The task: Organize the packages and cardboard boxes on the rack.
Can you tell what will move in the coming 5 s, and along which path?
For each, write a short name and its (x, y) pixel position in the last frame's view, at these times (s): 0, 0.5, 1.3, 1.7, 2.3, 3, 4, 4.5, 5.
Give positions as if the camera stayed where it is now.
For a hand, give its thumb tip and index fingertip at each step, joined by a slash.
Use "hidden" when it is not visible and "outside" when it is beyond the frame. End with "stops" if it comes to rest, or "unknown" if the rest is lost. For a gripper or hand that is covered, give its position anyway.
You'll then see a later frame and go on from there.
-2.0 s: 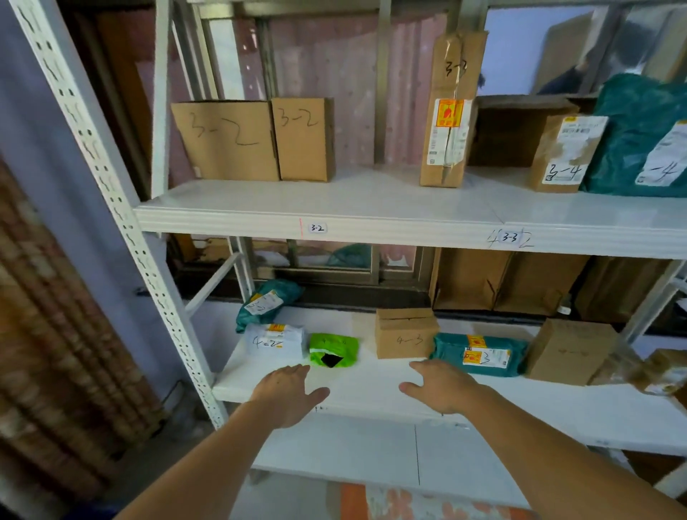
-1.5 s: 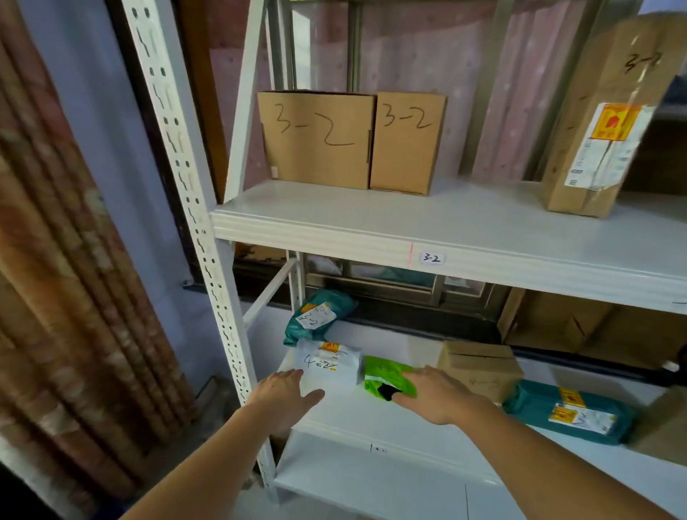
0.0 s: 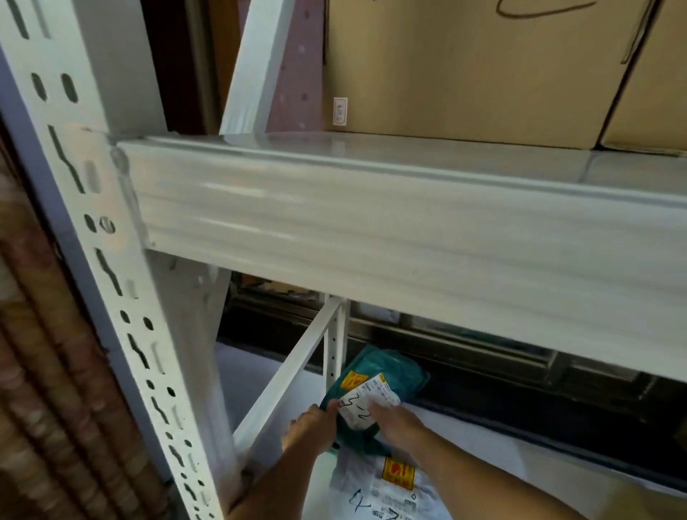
teal plastic mailer bag labeled 3-2: (372, 395) (373, 391) (405, 409) (443, 486) hidden hidden hidden hidden outside
left hand: (335, 396)/(320, 418) (344, 394)/(342, 404) (371, 365)/(369, 388) (404, 464)/(393, 491) unknown
right hand: (369, 402)/(378, 410) (365, 391)/(366, 402) (426, 410)/(421, 392) outside/(464, 484) unknown

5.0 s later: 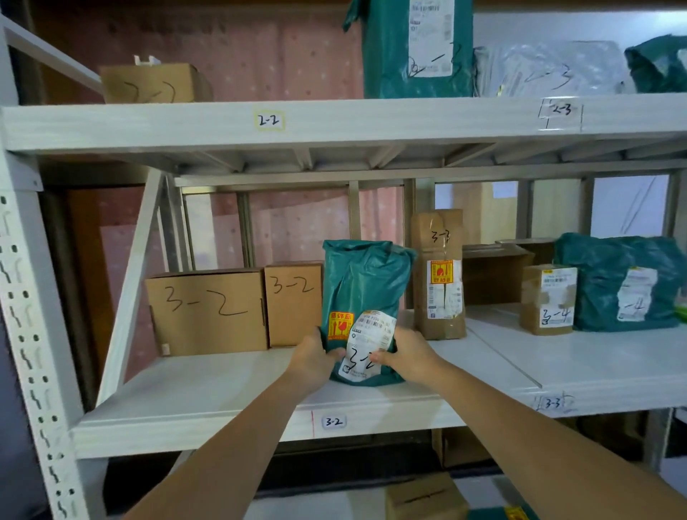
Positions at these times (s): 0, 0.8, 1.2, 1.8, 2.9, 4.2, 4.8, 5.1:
teal plastic mailer bag labeled 3-2: (365, 311) (370, 303) (367, 298) (362, 293) stops
left hand: (340, 350)/(333, 339) (348, 342)/(340, 337) (343, 336)/(333, 332) (336, 342)/(331, 330) stops
right hand: (373, 358)/(373, 334) (383, 352)/(374, 327) (382, 343)/(371, 329) (368, 341)/(362, 330) (367, 336)/(375, 315) (370, 343)/(371, 311) (370, 341)/(371, 320) (365, 341)/(371, 317)

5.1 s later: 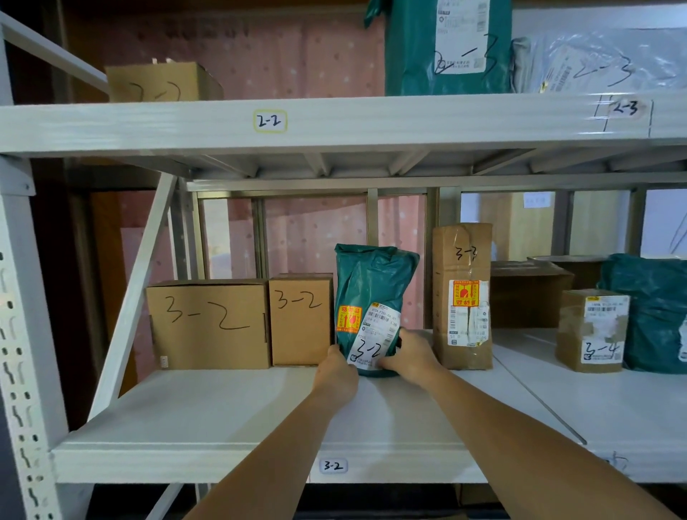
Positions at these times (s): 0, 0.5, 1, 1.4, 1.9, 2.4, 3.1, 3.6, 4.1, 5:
left hand: (344, 366)/(342, 351) (348, 368)/(341, 348) (349, 366)/(346, 351) (343, 365)/(346, 351) (348, 366)/(350, 346) (357, 366)/(347, 346) (363, 363)/(341, 345) (356, 365)/(338, 342) (352, 366)/(342, 346) (353, 374)/(344, 360)
right hand: (376, 366)/(384, 339) (379, 369)/(380, 354) (382, 369)/(381, 350) (380, 367)/(382, 344) (376, 364)/(384, 337) (368, 371)/(375, 343) (377, 368)/(375, 340) (372, 368)/(369, 344) (375, 368)/(379, 346) (377, 369)/(397, 345)

